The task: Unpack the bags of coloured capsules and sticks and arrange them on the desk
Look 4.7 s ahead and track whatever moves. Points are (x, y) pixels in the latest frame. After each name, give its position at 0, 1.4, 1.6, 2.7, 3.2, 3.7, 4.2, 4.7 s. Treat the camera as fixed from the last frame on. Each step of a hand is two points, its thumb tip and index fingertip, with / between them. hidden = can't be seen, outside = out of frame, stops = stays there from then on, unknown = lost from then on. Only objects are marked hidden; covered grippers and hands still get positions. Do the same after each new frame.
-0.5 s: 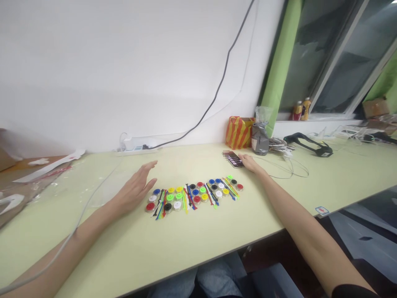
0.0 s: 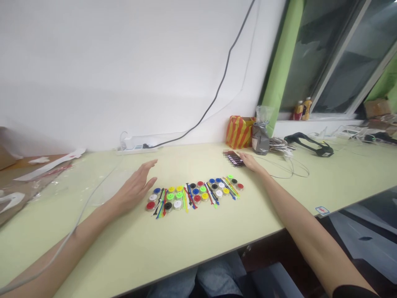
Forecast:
right hand: (239, 152)/(236, 154) (239, 161)/(239, 152) (240, 162)/(238, 152) (227, 151)/(224, 151) (240, 151)/(235, 155) (242, 151)/(237, 151) (246, 152)/(241, 158) (247, 155)/(241, 162)

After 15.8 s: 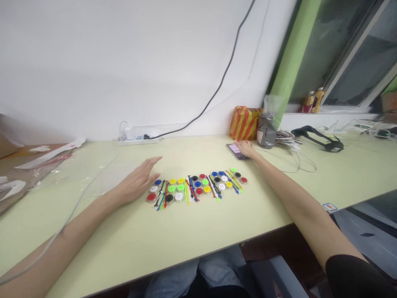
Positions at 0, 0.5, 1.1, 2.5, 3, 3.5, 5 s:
right hand: (235, 142)/(233, 145) (236, 141)/(233, 145) (237, 142)/(234, 146) (236, 142)/(234, 146) (245, 139)/(239, 141) (239, 141)/(234, 145) (252, 143)/(247, 144)

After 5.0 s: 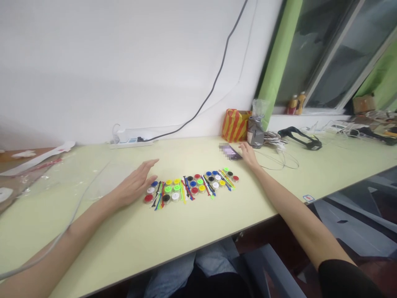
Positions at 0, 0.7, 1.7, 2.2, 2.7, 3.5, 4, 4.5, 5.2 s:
left hand: (156, 176)/(159, 161) (152, 175)/(157, 162) (151, 175)/(155, 161) (151, 174)/(154, 160) (151, 174)/(155, 161) (151, 175)/(154, 161) (151, 175)/(154, 161) (151, 174)/(154, 161) (167, 181)/(177, 174)
right hand: (243, 144)/(238, 145) (237, 148)/(234, 150) (229, 145)/(226, 147) unknown

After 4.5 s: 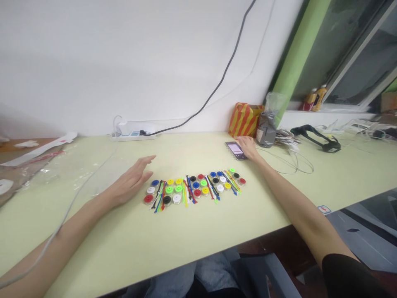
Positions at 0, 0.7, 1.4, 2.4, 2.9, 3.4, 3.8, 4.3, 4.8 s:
green round capsule: (233, 171) (234, 170) (182, 169) (162, 160) (160, 161) (166, 163) (168, 164) stops
red plastic stick: hidden hidden hidden (232, 181) (232, 181) (232, 181) (232, 181) (232, 181) (222, 170)
left hand: (152, 172)/(156, 157) (168, 182)/(179, 174) (182, 169)/(187, 167) (160, 161)/(164, 161) (159, 161)/(161, 162) (168, 167)/(167, 162) (173, 171)/(166, 165) (175, 172)/(170, 166) (171, 167)/(168, 165)
right hand: (240, 139)/(234, 140) (234, 174)/(233, 170) (178, 178)/(177, 171) (247, 148)/(241, 150) (245, 145)/(241, 148) (232, 174)/(233, 173) (231, 180)/(233, 179) (228, 176)/(235, 177) (219, 170)/(228, 173)

